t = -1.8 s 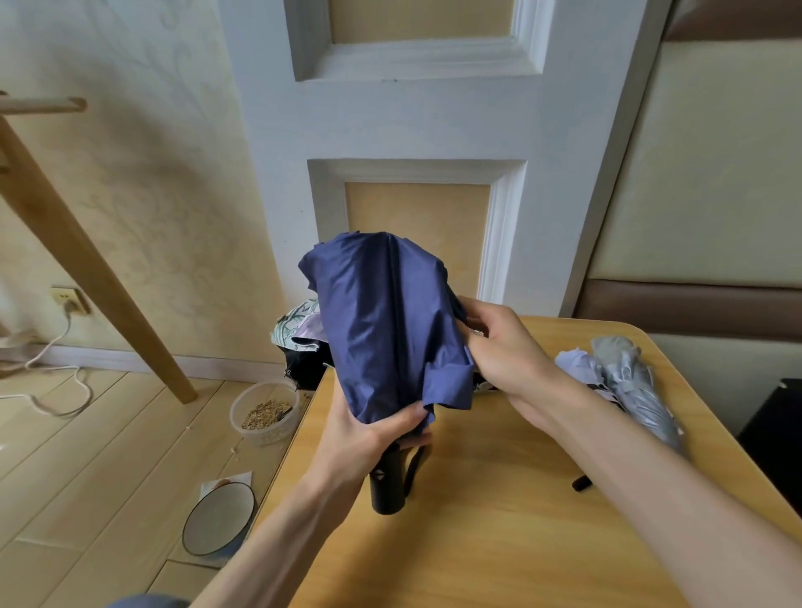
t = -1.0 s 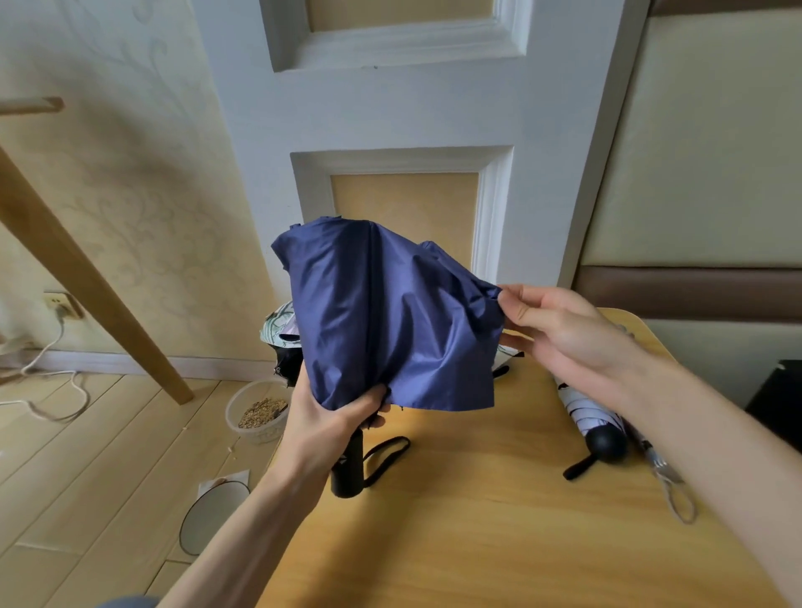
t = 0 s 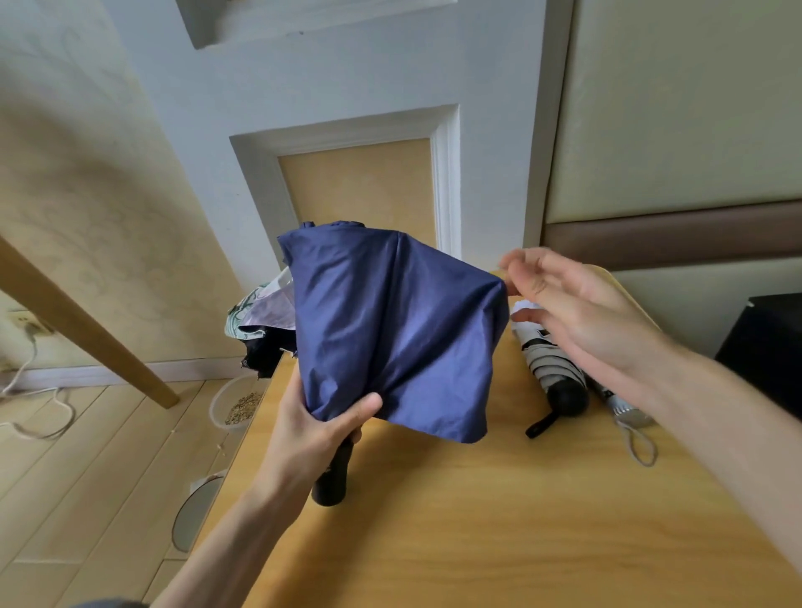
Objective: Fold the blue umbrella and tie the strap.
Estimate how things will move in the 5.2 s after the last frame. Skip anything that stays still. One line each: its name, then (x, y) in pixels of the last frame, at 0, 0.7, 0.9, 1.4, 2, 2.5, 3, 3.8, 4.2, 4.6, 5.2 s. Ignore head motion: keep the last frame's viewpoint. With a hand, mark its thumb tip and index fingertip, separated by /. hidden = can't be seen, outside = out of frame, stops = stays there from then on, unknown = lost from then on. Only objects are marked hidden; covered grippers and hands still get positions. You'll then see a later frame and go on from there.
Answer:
blue folding umbrella: (373, 336) (347, 327) (343, 332) (330, 327) (359, 331) (356, 328) (359, 331) (363, 333) (360, 340) (340, 332) (302, 317)
left hand: (388, 398)/(342, 387) (368, 370)/(341, 373) (358, 368)/(334, 359) (345, 366)/(319, 351) (358, 381)/(326, 353) (343, 387)/(321, 369) (357, 381)/(329, 364) (366, 379)/(333, 358) (407, 439)/(365, 341) (343, 352)/(347, 390) (291, 355)/(325, 377)
right hand: (510, 275)/(489, 276) (432, 385)/(451, 330) (503, 347)/(504, 322) (438, 384)/(433, 295) (489, 324)/(491, 320) (478, 309)/(465, 296) (471, 310)/(472, 286) (480, 291)/(472, 293) (370, 241)/(363, 252) (314, 234)/(307, 226) (308, 329)/(314, 297)

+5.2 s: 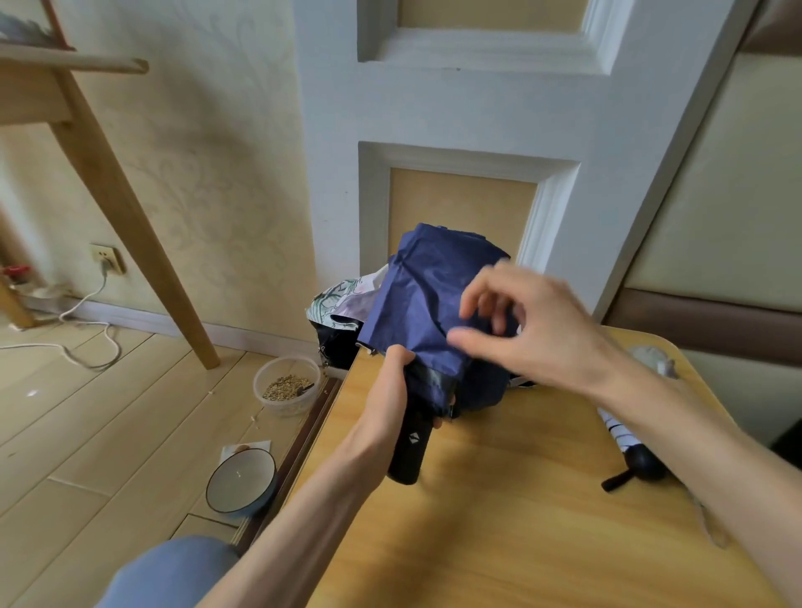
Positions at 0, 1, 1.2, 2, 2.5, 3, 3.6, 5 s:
blue folding umbrella: (432, 326) (389, 299) (387, 292) (383, 302) (372, 295) (388, 288) (447, 317) (448, 323)
left hand: (414, 358)/(443, 386) (450, 347)/(420, 333) (441, 340)/(413, 340) (376, 311)/(414, 358) (350, 308)/(397, 337) (419, 319)/(423, 336) (455, 371)/(432, 373) (445, 353)/(417, 366)
right hand: (453, 341)/(466, 314) (424, 342)/(413, 330) (424, 341)/(415, 339) (421, 362)/(415, 353) (410, 360)/(401, 354) (427, 313)/(407, 287) (427, 250)/(448, 250) (487, 219)/(472, 250)

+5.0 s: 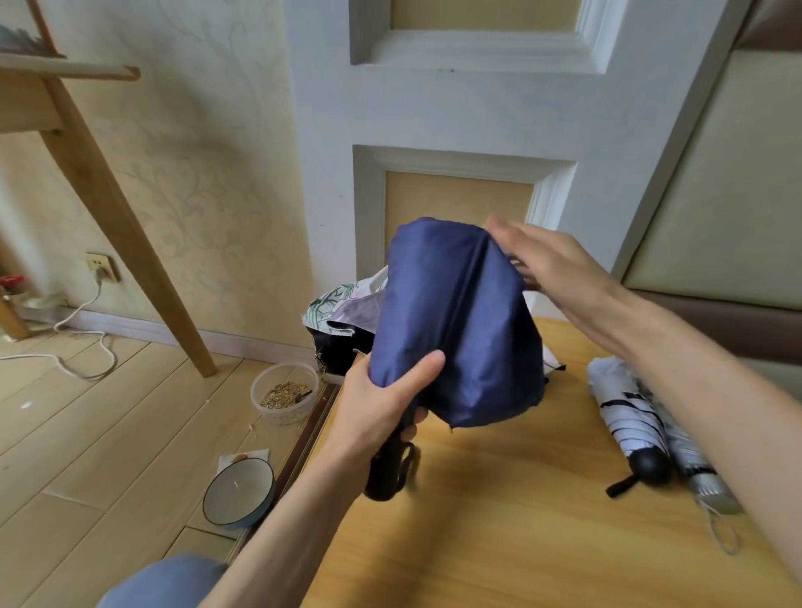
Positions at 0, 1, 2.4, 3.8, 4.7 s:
blue folding umbrella: (445, 328) (445, 334) (413, 316) (460, 356) (442, 338)
left hand: (443, 360)/(414, 372) (441, 353)/(419, 374) (441, 367)/(398, 341) (480, 403)/(432, 376) (443, 383)/(406, 362)
right hand: (482, 221)/(468, 253) (551, 254)/(543, 256) (527, 331)/(529, 274) (536, 391)/(571, 376) (553, 442)/(541, 379)

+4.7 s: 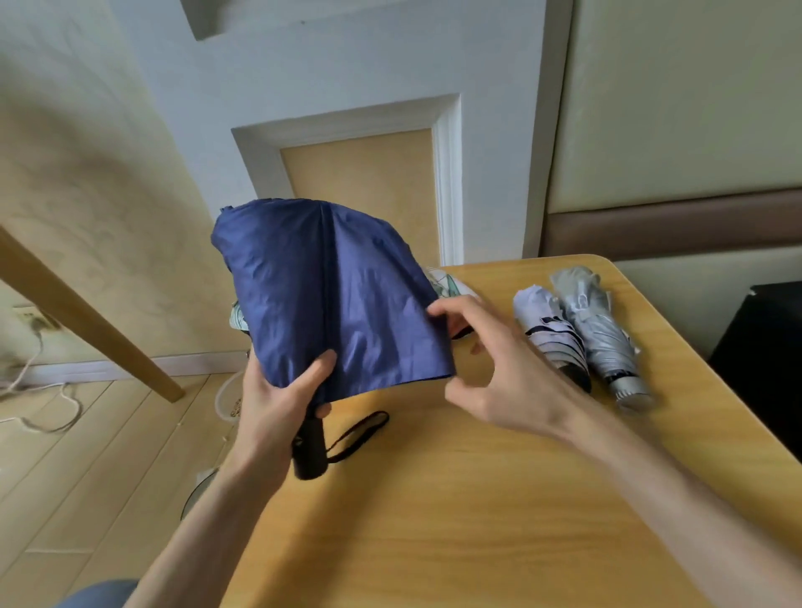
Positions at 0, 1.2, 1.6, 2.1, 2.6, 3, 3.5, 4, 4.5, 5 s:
blue folding umbrella: (323, 307) (357, 329) (358, 323) (349, 318) (365, 326) (360, 324) (352, 320) (352, 320) (342, 308) (331, 302)
left hand: (340, 352)/(304, 339) (349, 381)/(324, 345) (347, 377)/(326, 341) (332, 370)/(312, 352) (356, 388)/(337, 365) (345, 379)/(320, 363) (342, 381)/(314, 359) (333, 375)/(312, 360) (345, 364)/(328, 340) (338, 356)/(312, 336)
right hand: (451, 384)/(428, 324) (436, 331)/(431, 295) (486, 293)/(470, 282) (460, 314)/(460, 289) (453, 316)/(458, 291) (481, 294)/(473, 295) (490, 293)/(473, 288) (496, 289)/(483, 292) (433, 309)/(438, 299) (428, 342)/(444, 290)

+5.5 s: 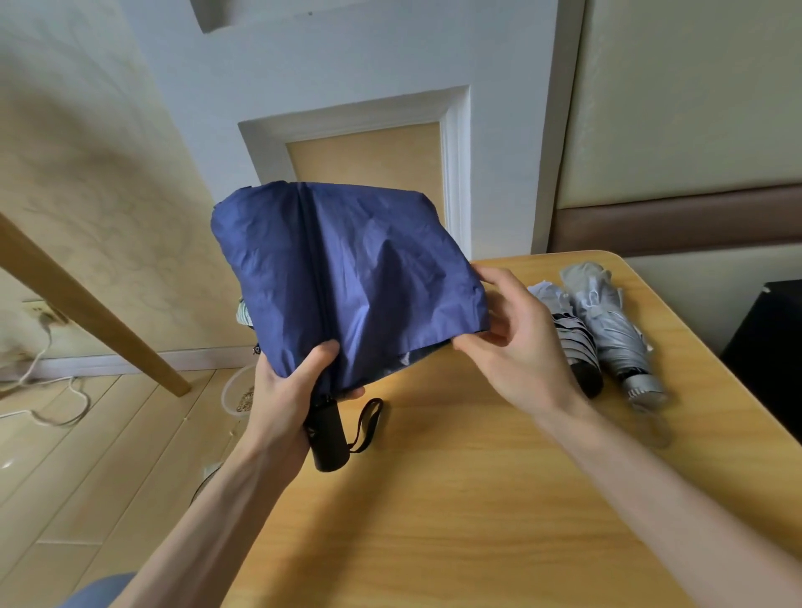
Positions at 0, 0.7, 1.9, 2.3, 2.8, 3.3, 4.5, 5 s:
blue folding umbrella: (332, 295) (332, 294) (364, 316) (341, 305) (346, 307) (361, 312) (387, 316) (359, 310)
left hand: (343, 345)/(320, 333) (344, 344)/(309, 324) (385, 362)/(379, 347) (352, 345)/(314, 330) (361, 353)/(319, 329) (376, 353)/(319, 313) (413, 376)/(368, 324) (378, 360)/(342, 331)
right hand: (453, 335)/(456, 281) (480, 325)/(480, 294) (433, 345)/(418, 320) (515, 317)/(511, 281) (499, 324)/(495, 278) (435, 347)/(408, 336) (413, 350)/(421, 316) (442, 321)/(451, 336)

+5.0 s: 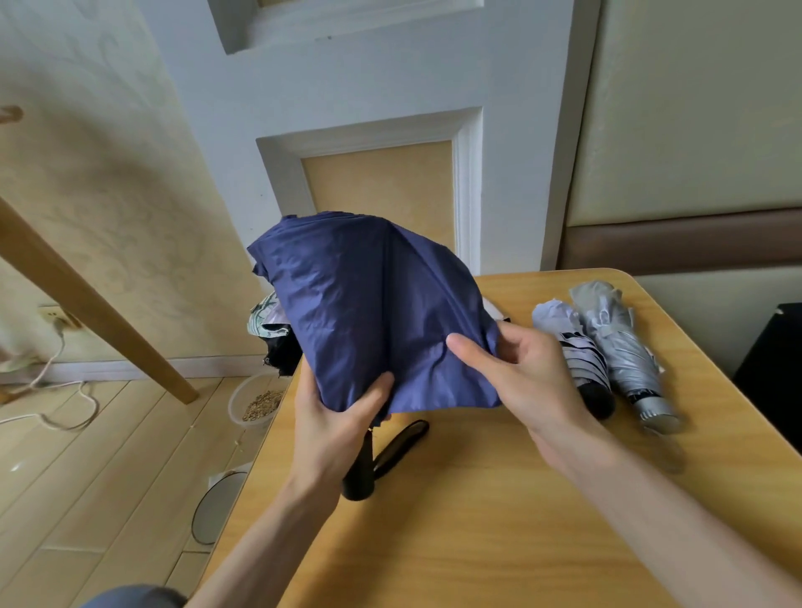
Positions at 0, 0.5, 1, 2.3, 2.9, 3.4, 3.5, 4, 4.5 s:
blue folding umbrella: (371, 326) (349, 316) (357, 321) (385, 334) (380, 332) (392, 317) (394, 318) (381, 320) (409, 331)
left hand: (389, 376)/(354, 347) (367, 359)/(334, 348) (374, 366)/(339, 346) (375, 386)/(353, 368) (363, 384)/(344, 347) (374, 369)/(351, 339) (371, 373)/(352, 340) (373, 374)/(348, 345) (420, 398)/(389, 325)
right hand: (453, 339)/(462, 354) (439, 366)/(459, 298) (467, 360)/(475, 320) (505, 309)/(512, 307) (498, 330)/(491, 314) (521, 313)/(530, 305) (532, 330)/(534, 321) (494, 320)/(492, 299) (507, 283)/(487, 288)

